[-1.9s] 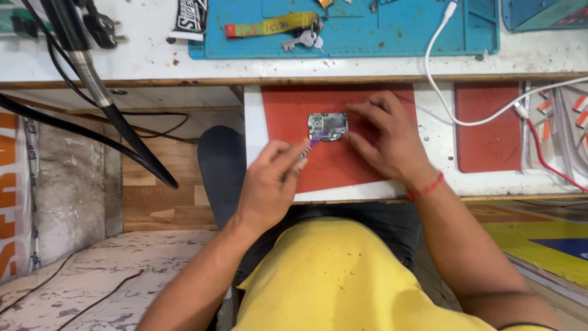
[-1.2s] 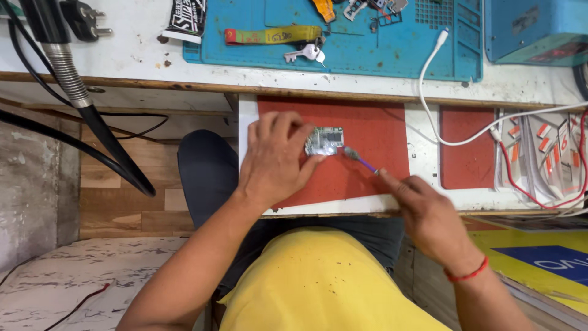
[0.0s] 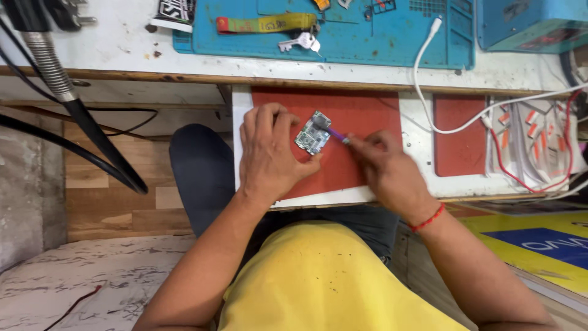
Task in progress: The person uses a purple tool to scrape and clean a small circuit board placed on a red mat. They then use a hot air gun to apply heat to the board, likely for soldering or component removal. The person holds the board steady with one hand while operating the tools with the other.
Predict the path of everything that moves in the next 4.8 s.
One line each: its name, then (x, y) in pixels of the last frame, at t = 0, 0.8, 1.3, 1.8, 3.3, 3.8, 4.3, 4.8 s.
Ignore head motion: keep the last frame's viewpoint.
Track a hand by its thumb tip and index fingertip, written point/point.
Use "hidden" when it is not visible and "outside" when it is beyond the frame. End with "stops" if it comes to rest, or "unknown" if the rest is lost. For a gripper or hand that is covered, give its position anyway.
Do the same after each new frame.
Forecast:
purple toothbrush: (351, 143) (343, 137) (342, 131) (338, 152) (338, 159) (337, 159) (357, 160) (338, 142)
left hand: (316, 158)/(296, 123) (313, 153)/(292, 135) (312, 154)/(289, 135) (308, 151)/(290, 132) (308, 156)/(291, 117) (307, 155)/(293, 133) (304, 157)/(291, 118) (305, 155)/(295, 121)
right hand: (368, 161)/(348, 134) (360, 160)/(336, 124) (359, 154)/(335, 118) (351, 173)/(327, 139) (354, 176)/(333, 149) (355, 184)/(337, 149) (359, 170)/(342, 143) (352, 166)/(331, 131)

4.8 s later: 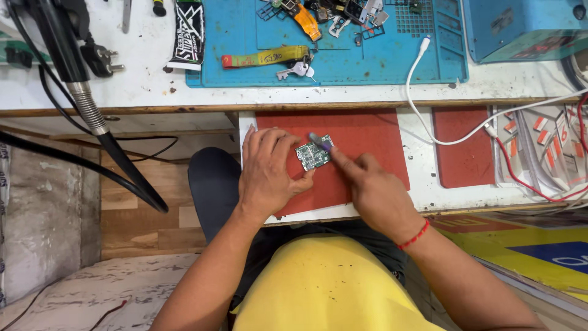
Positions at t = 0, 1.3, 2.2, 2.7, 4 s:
purple toothbrush: (342, 160) (350, 155) (339, 173) (347, 184) (340, 164)
right hand: (357, 183)/(335, 150) (365, 177)/(345, 143) (358, 200)/(332, 164) (360, 201)/(336, 170) (358, 187)/(335, 155)

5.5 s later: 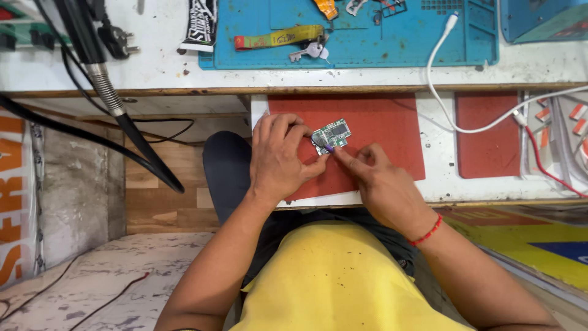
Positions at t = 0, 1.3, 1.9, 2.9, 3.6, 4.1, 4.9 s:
purple toothbrush: (344, 158) (360, 138) (344, 159) (342, 149) (361, 162) (353, 158) (367, 150)
right hand: (361, 178)/(337, 150) (375, 157)/(355, 126) (362, 178)/(336, 152) (359, 167)/(338, 139) (379, 183)/(354, 149) (369, 175)/(343, 148) (379, 169)/(360, 135)

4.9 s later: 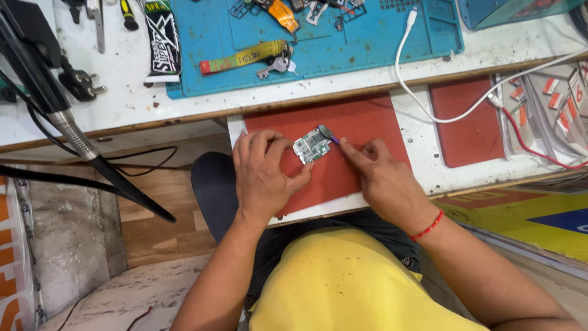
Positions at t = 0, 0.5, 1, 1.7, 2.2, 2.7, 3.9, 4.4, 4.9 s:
purple toothbrush: (351, 152) (336, 162) (343, 154) (340, 156) (345, 147) (345, 148) (354, 144) (340, 154) (344, 150)
right hand: (366, 168)/(342, 138) (354, 180)/(329, 152) (361, 173)/(336, 146) (354, 172)/(332, 147) (356, 163)/(337, 137) (357, 166)/(337, 138) (368, 160)/(341, 133) (361, 171)/(330, 150) (355, 167)/(334, 140)

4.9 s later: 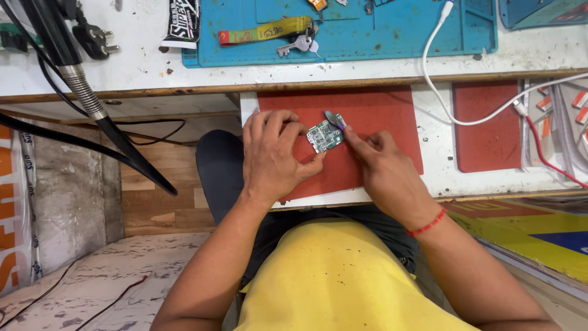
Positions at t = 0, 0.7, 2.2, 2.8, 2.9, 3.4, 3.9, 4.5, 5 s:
purple toothbrush: (355, 140) (411, 119) (423, 119) stops
black hot air gun with hose: (53, 32) (57, 30) (248, 158) (251, 157) (246, 155) (253, 160) stops
left hand: (318, 155)/(302, 134) (98, 58)/(41, 36) (271, 131)/(283, 123) (287, 134)/(292, 126) (284, 131)/(289, 122) (294, 142)/(296, 129) (296, 138)/(296, 127) (298, 136)/(298, 125) (301, 144)/(300, 130)
right hand: (364, 157)/(346, 128) (411, 143)/(420, 120) (368, 128)/(361, 100) (345, 137)/(339, 115) (346, 140)/(337, 116) (345, 137)/(337, 109) (344, 135)/(337, 112) stops

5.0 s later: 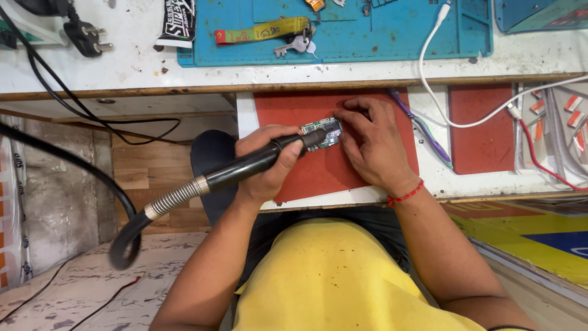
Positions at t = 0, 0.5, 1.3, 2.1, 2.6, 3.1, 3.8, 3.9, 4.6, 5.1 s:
left hand: (299, 146)/(298, 132) (289, 138)/(291, 129) (292, 139)/(291, 129) (303, 152)/(300, 136) (299, 147)/(298, 136) (288, 139)/(290, 130) (296, 145)/(292, 131) (285, 138)/(287, 126) (285, 133)/(286, 124) (299, 143)/(299, 134)

